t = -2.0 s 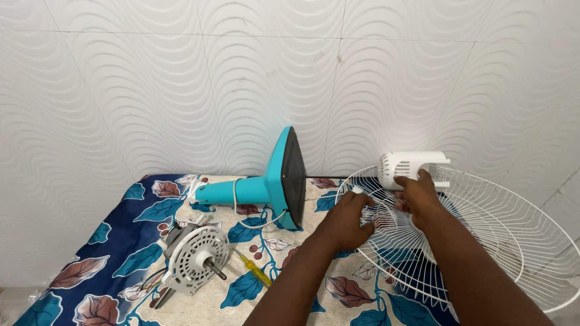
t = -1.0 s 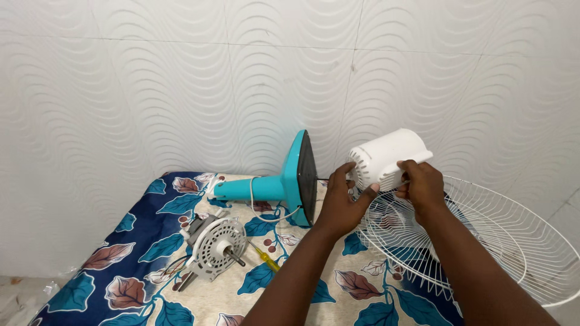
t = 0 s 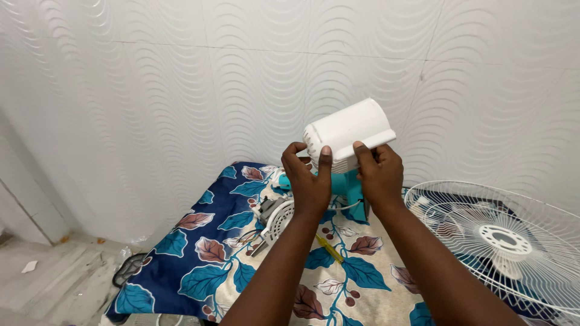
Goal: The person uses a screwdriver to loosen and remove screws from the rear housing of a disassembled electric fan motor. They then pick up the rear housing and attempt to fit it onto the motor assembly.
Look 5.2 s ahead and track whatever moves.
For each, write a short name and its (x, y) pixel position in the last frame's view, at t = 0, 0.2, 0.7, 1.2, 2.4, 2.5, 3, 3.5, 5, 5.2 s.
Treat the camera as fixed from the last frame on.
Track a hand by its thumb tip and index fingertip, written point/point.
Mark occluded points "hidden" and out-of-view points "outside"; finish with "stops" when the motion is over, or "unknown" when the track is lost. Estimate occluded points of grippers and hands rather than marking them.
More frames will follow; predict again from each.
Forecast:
white plastic rear motor housing: (349, 134) (339, 138) (318, 155) (315, 158) (299, 171) (296, 174) (278, 174) (265, 175) (271, 178) (272, 177)
fan motor assembly with white faceplate: (276, 220) (276, 220) (276, 220) (276, 220) (305, 222) (302, 223) (299, 214) stops
left hand: (328, 150)/(305, 144) (318, 152)/(297, 148) (297, 168)/(277, 159) (289, 173)/(275, 158) (296, 189)/(267, 169) (295, 193)/(266, 172) (275, 194)/(259, 185) (264, 197)/(250, 188) (265, 200)/(249, 178) (267, 193)/(253, 176)
right hand: (357, 143)/(355, 154) (345, 147)/(345, 157) (319, 172)/(321, 169) (312, 183)/(319, 177) (303, 209)/(303, 199) (303, 211)/(302, 199) (297, 214)/(301, 197) (305, 213)/(307, 198) (311, 210)/(310, 190) (310, 213)/(310, 190)

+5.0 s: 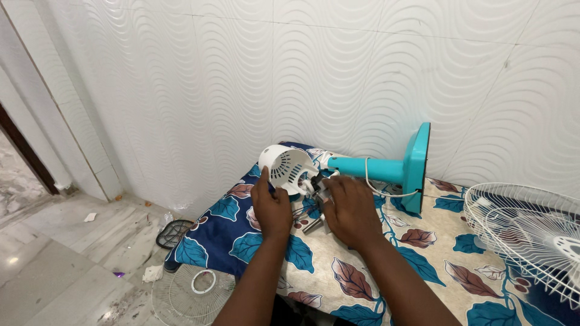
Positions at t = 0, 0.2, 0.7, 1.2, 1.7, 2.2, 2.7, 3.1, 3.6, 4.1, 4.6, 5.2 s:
white plastic rear motor housing: (286, 168) (288, 167) (283, 167) (287, 163) (291, 158) (305, 152) (312, 154) (311, 164) stops
fan motor assembly with white faceplate: (321, 197) (321, 197) (321, 196) (321, 196) (323, 194) (323, 193) (326, 192) (327, 193) (323, 196) (329, 200) stops
left hand: (279, 190)/(265, 168) (283, 182)/(269, 166) (273, 183)/(259, 173) (299, 189)/(270, 168) (292, 183)/(274, 173) (290, 182)/(282, 175) (298, 184)/(290, 172) (299, 186)/(291, 174) (302, 186)/(301, 173) (304, 190)/(295, 179) (296, 191)/(292, 182) (308, 189)/(296, 174)
right hand: (327, 201)/(326, 181) (325, 204)/(326, 181) (326, 205)/(324, 183) (326, 205)/(323, 184) (326, 206)/(324, 184) (327, 207)/(326, 182) (331, 211)/(332, 188) (329, 210)/(329, 187) (321, 203)/(322, 180) (330, 200)/(347, 180) (333, 218)/(355, 187) (337, 211)/(356, 191)

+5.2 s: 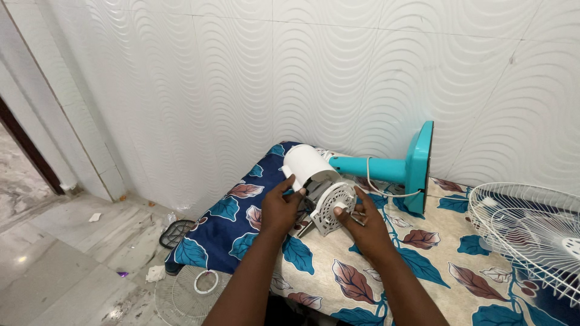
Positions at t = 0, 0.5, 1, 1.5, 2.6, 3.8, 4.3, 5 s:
white plastic rear motor housing: (307, 167) (309, 168) (312, 169) (322, 173) (319, 176) (314, 182) (312, 182) (316, 180)
left hand: (306, 190)/(295, 174) (307, 192)/(296, 185) (307, 195)/(294, 187) (316, 198)/(309, 191) (297, 186)/(300, 179) (293, 183)/(289, 182) (299, 184)/(291, 182) (295, 176)/(290, 169)
right hand: (336, 212)/(356, 190) (340, 208)/(356, 188) (352, 202)/(365, 187) (351, 203)/(366, 188) (339, 211)/(359, 189) (344, 210)/(357, 188) (348, 208)/(357, 189) (355, 202)/(361, 189)

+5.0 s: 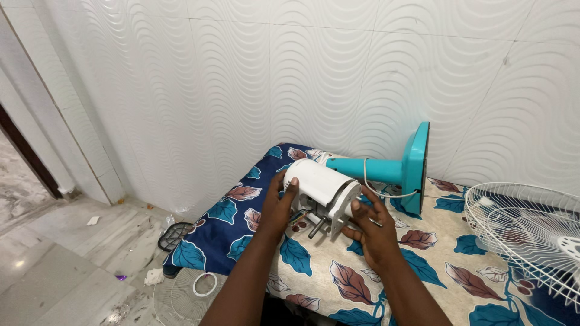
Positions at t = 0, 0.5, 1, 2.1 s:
right hand: (355, 204)/(361, 190) (357, 202)/(359, 191) (357, 204)/(359, 190) (336, 222)/(360, 189)

